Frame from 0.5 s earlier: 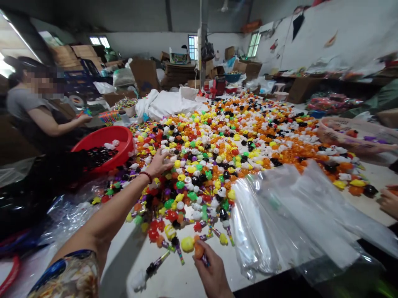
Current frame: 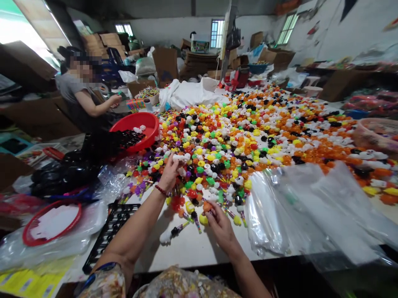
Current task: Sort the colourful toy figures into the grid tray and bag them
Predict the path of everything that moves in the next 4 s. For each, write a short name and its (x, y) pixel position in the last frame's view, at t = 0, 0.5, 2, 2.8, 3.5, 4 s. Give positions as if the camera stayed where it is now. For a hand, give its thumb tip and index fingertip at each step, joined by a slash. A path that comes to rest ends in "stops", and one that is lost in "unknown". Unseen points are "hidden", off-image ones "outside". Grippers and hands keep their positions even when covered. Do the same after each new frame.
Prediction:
orange-headed toy stick: (207, 207) (204, 215) hidden hidden hidden hidden
white-headed toy stick: (177, 158) (183, 200) (196, 234) (166, 186) (161, 214) (157, 215)
left hand: (179, 158)/(179, 153) (187, 194)/(186, 189) (196, 220)/(196, 233) (171, 187)/(166, 183) (162, 207)/(158, 211) (155, 205)/(159, 213)
right hand: (207, 212)/(205, 201) (203, 219)/(201, 207) (201, 238)/(194, 232) (200, 215)/(196, 214) (182, 199)/(180, 198) (174, 201)/(177, 202)

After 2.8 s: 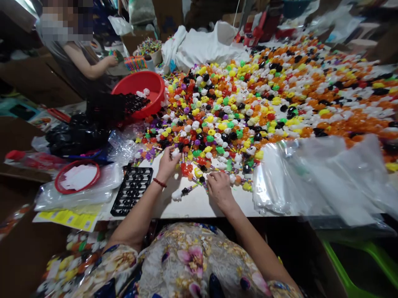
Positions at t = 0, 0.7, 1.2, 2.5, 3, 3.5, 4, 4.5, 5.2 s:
white-headed toy stick: (175, 153) (172, 177) (168, 177) hidden hidden hidden hidden hidden hidden
white toy figure with red face markings: hidden hidden hidden hidden hidden (188, 130) (180, 159) (189, 171) hidden
left hand: (181, 154)/(175, 150) (172, 171)/(169, 175) (166, 168)/(170, 177) (172, 171)/(172, 169) (179, 171)/(181, 173) (187, 136)/(188, 132) (180, 151)/(182, 156) (188, 162)/(191, 170) (185, 163)/(186, 168)
right hand: (208, 180)/(204, 179) (191, 166)/(189, 165) (183, 167)/(187, 168) (216, 168)/(216, 164) (181, 172)/(173, 165) (196, 180)/(193, 166) (199, 173)/(195, 164) (200, 178)/(195, 172) (226, 168)/(225, 158)

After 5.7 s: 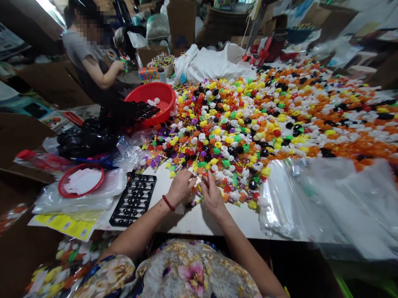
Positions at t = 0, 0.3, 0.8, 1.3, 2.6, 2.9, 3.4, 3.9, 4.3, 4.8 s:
orange-headed toy stick: (206, 178) (211, 177) (213, 184) (212, 184) hidden hidden hidden hidden hidden hidden
white-headed toy stick: hidden hidden (196, 142) (204, 182) hidden hidden hidden hidden hidden hidden
purple toy figure: hidden hidden hidden hidden (204, 155) (192, 154) (177, 176) (208, 179) (217, 183) (209, 185)
black toy figure: hidden hidden hidden hidden hidden hidden hidden (204, 150) (200, 153) (202, 180)
left hand: (195, 180)/(195, 183) (202, 151)/(201, 155) (203, 141)/(197, 139) (209, 171)/(204, 180) (208, 158)/(206, 155) (197, 156)/(194, 155) (181, 171)/(179, 173) (204, 154)/(205, 150) (206, 156)/(203, 152) (205, 171)/(203, 176)
right hand: (201, 184)/(204, 170) (210, 180)/(210, 172) (215, 189)/(213, 181) (215, 192)/(210, 183) (240, 182)/(243, 171) (214, 186)/(210, 179) (189, 172)/(182, 158) (207, 184)/(206, 171) (217, 187)/(215, 178) (212, 190)/(208, 181)

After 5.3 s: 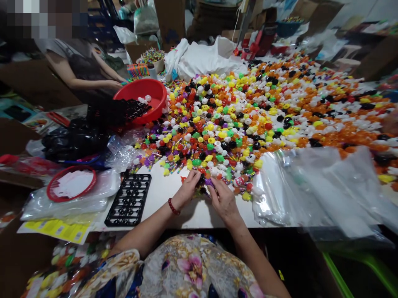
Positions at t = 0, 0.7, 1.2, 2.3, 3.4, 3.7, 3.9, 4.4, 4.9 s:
purple toy figure: (208, 182) (232, 172) hidden hidden hidden hidden hidden hidden hidden
white-headed toy stick: hidden hidden hidden (223, 172) (241, 179) (251, 176) (259, 175) hidden hidden
green-headed toy stick: hidden hidden hidden hidden hidden (202, 152) (212, 168) (208, 179) (173, 185)
left hand: (203, 171)/(201, 178) (206, 165)/(204, 170) (204, 166)/(204, 166) (211, 162)/(210, 160) (212, 147)/(209, 146) (207, 154)/(203, 152) (216, 169)/(214, 167) (214, 182)/(208, 177) (177, 184)/(175, 183)
right hand: (210, 186)/(205, 177) (230, 176)/(228, 168) (215, 173)/(213, 165) (218, 174)/(220, 165) (242, 184)/(240, 170) (249, 182)/(247, 174) (255, 178)/(258, 167) (231, 166)/(227, 159) (205, 155)/(203, 152)

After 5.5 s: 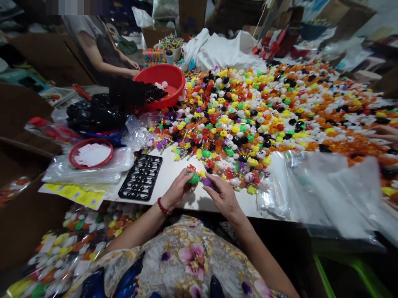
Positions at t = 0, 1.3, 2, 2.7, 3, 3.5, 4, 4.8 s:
black plastic grid tray: (141, 177) (142, 173) (160, 179) (166, 154) (182, 171) (182, 189) stops
black plastic grid tray: hidden hidden hidden (159, 178) (157, 179) (142, 180) (132, 163) (152, 130)
green-headed toy stick: (194, 178) (173, 187) (189, 158) (178, 156) (206, 165) (195, 179) stops
left hand: (195, 173)/(193, 175) (157, 184)/(151, 177) (171, 201)/(167, 183) (164, 197)/(155, 179) (161, 199)/(158, 187) (135, 203)/(142, 190) (116, 190)/(122, 176) (160, 173)/(170, 165)
right hand: (204, 186)/(202, 174) (177, 197)/(177, 197) (184, 168)/(187, 171) (174, 166)/(180, 165) (192, 175)/(197, 176) (193, 189)/(200, 193) (196, 188)/(199, 191) (197, 188)/(197, 191)

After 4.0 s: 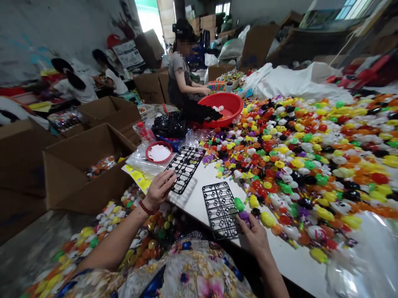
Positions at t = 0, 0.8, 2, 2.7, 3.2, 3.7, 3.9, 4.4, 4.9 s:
black plastic grid tray: (220, 210) (218, 208) (222, 198) stops
black plastic grid tray: (184, 169) (202, 144) stops
green-headed toy stick: (239, 204) (235, 204) (222, 193) (210, 201) (203, 205) (199, 204) (196, 201) stops
yellow-headed toy stick: (254, 201) (254, 201) (254, 201) (254, 201) (254, 201) (254, 201) (254, 201) (216, 187) (205, 188)
left hand: (168, 187)/(177, 177) (201, 185)/(212, 181) (206, 207)/(209, 199) (200, 208)/(205, 198) (200, 207)/(204, 199) (201, 207)/(201, 199) (202, 206)/(197, 206) stops
right hand: (236, 215)/(237, 220) (235, 216)/(234, 220) (222, 207)/(220, 208) (201, 207)/(200, 207) (202, 210)/(199, 208) (240, 216)/(241, 211) (257, 225)/(256, 225) (205, 198)/(205, 196) (202, 198)/(199, 195)

